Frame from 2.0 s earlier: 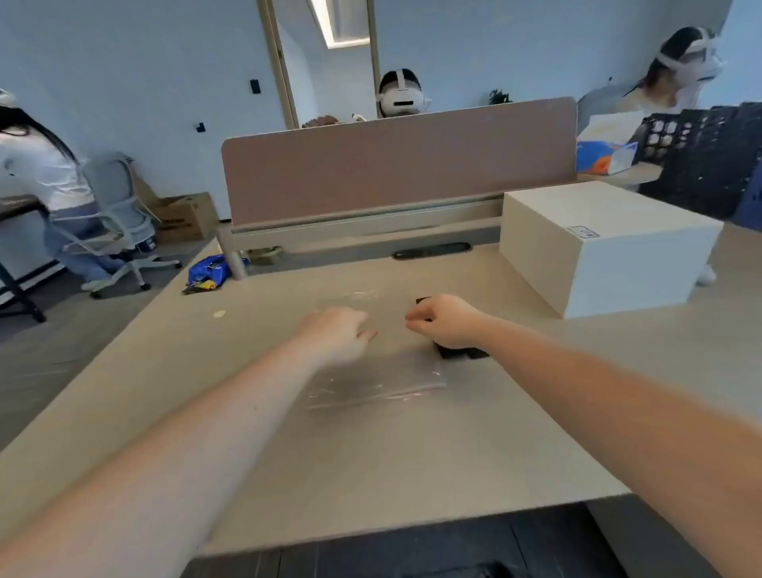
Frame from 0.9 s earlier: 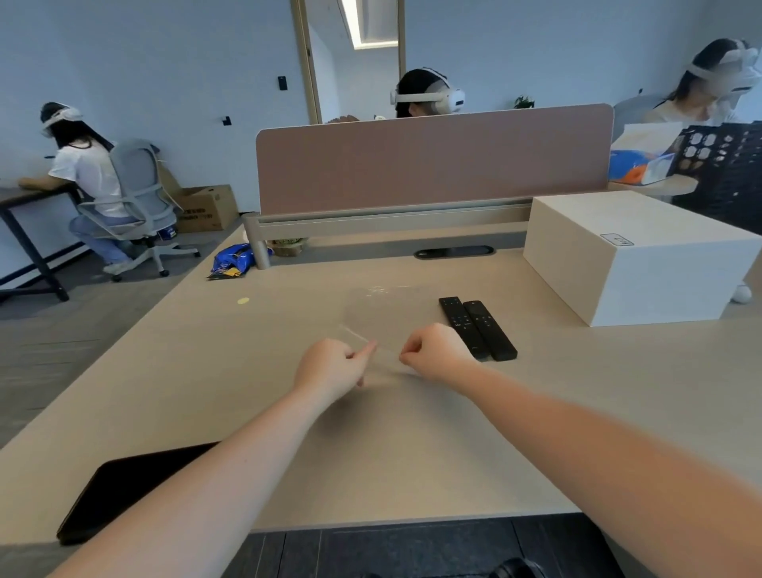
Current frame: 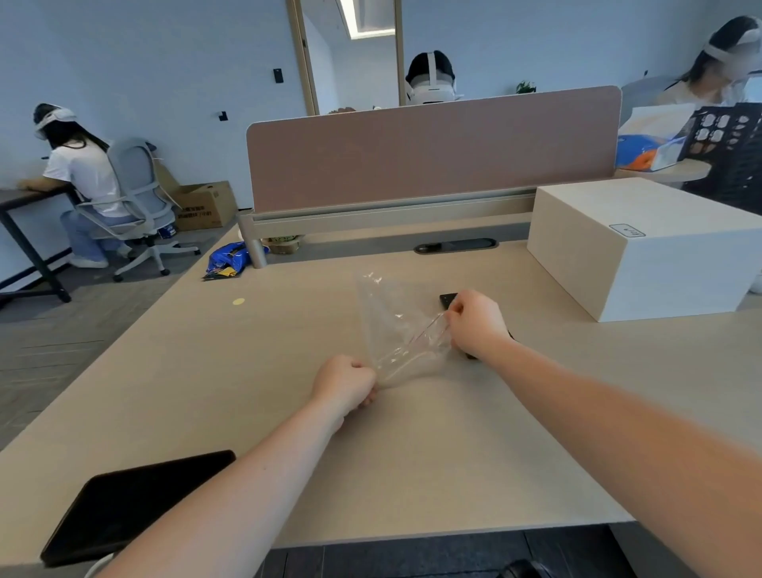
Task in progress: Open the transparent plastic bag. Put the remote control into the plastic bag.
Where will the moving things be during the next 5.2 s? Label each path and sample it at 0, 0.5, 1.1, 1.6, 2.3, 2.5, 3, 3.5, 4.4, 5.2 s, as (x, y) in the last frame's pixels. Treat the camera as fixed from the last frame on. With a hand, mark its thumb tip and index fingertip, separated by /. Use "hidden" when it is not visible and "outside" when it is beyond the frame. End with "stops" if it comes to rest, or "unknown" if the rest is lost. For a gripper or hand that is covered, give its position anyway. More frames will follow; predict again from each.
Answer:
transparent zip plastic bag: (402, 330) (387, 332) (395, 334) (396, 335) (397, 331) (392, 332) (401, 333) (412, 325) (410, 340) (416, 343)
black remote control: (449, 303) (449, 303) (449, 303) (461, 318) (413, 280) (403, 305) (415, 336) (385, 319) (378, 322) (378, 322)
black remote control: (505, 332) (505, 332) (505, 332) (505, 332) (505, 332) (505, 332) (505, 332) (505, 332) (505, 332) (499, 304)
left hand: (365, 383)/(378, 392) (385, 347)/(354, 319) (369, 313)/(369, 330) (357, 333)/(350, 361) (364, 323)/(354, 349) (353, 318)/(349, 337) (382, 319)/(374, 345) (386, 329)/(378, 354) (376, 330)/(369, 356) (379, 331)/(369, 357)
right hand: (459, 308)/(453, 313) (432, 297)/(431, 302) (446, 326)/(433, 291) (467, 337)/(480, 339) (448, 298)/(442, 292) (453, 313)/(451, 307) (428, 346)/(435, 361) (391, 340)/(399, 348) (456, 327)/(452, 331) (500, 328)/(496, 325)

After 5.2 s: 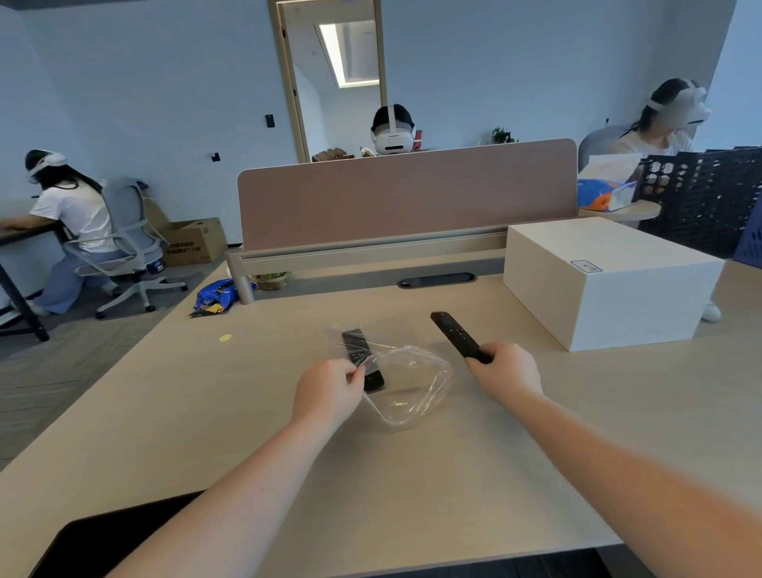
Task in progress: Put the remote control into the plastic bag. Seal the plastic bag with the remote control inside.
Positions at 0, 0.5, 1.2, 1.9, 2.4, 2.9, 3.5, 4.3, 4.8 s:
transparent zip plastic bag: (396, 375) (397, 368) (391, 364) (379, 361) (380, 365) (386, 368) (387, 369) (382, 370) (380, 367)
black remote control: (460, 337) (405, 407) (382, 365) (367, 344) (368, 342) (377, 350) (377, 356) stops
left hand: (360, 364)/(351, 389) (359, 353)/(353, 378) (359, 364)/(346, 392) (352, 373)/(337, 399) (343, 379)/(348, 372) (351, 398)/(355, 390) (345, 396)/(352, 394) (327, 402)/(332, 402) (332, 399)/(336, 397)
right hand: (475, 359)/(472, 356) (454, 410)/(446, 404) (393, 390)/(407, 389) (419, 387)/(404, 385) (430, 378)/(430, 382) (435, 364)/(442, 354) (467, 377)/(461, 371) (463, 381)/(448, 376) (450, 373)/(438, 373)

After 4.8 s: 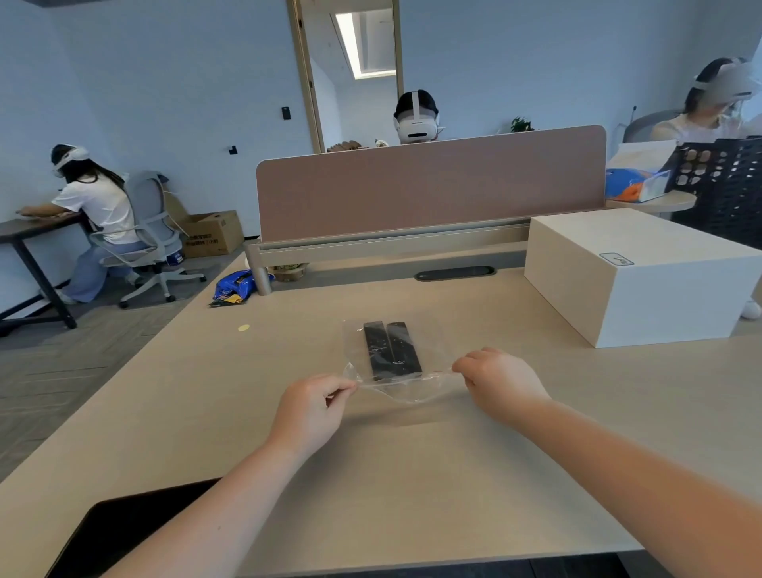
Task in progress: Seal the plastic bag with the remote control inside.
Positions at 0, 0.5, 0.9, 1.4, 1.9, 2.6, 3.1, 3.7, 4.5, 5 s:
right hand: (471, 368)/(458, 367) (439, 381)/(439, 381) (481, 368)/(481, 370) (392, 408)/(400, 378) (390, 404)/(396, 406) (393, 415)/(393, 414) (378, 414)/(389, 410) (400, 402)/(397, 409) (399, 400)/(397, 403) (389, 394)/(401, 403)

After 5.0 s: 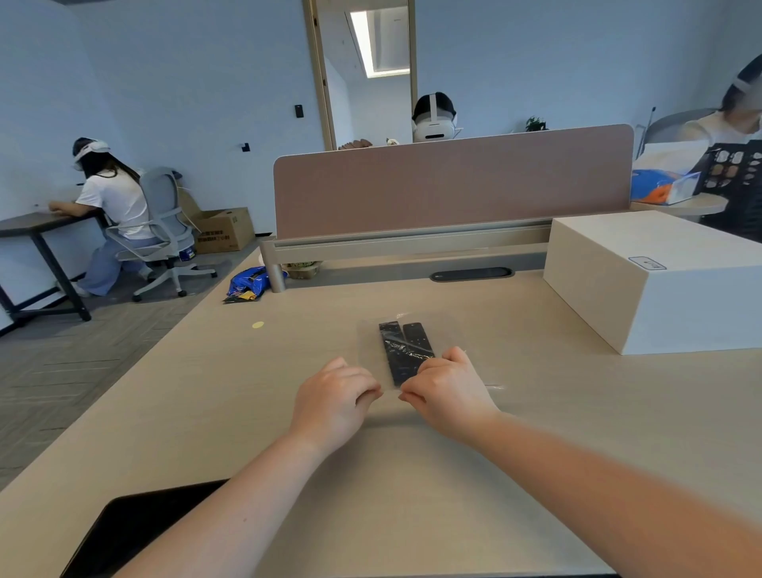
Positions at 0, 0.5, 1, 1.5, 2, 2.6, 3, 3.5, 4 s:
transparent zip plastic bag: (417, 355) (417, 356) (417, 358) (423, 364) (426, 377) (430, 378) (491, 340) (516, 320) (514, 318)
black remote control: (394, 352) (394, 352) (398, 353) (401, 354) (400, 353) (403, 352) (463, 322) (496, 304) (496, 302)
black remote control: (419, 343) (418, 343) (423, 352) (427, 352) (426, 351) (428, 350) (485, 321) (519, 304) (519, 302)
left hand: (380, 388)/(376, 394) (374, 398)/(372, 402) (378, 396)/(373, 408) (380, 419)/(378, 425) (355, 366)/(353, 368) (374, 345)/(379, 337) (432, 320)/(436, 320) (465, 301)/(470, 301) (470, 313)/(471, 318)
right hand: (408, 397)/(420, 407) (409, 396)/(419, 407) (499, 393)/(495, 404) (527, 418)/(491, 395) (489, 350)/(488, 349) (467, 336)/(471, 340) (520, 303)/(524, 309) (565, 290)/(562, 287) (567, 306)/(558, 300)

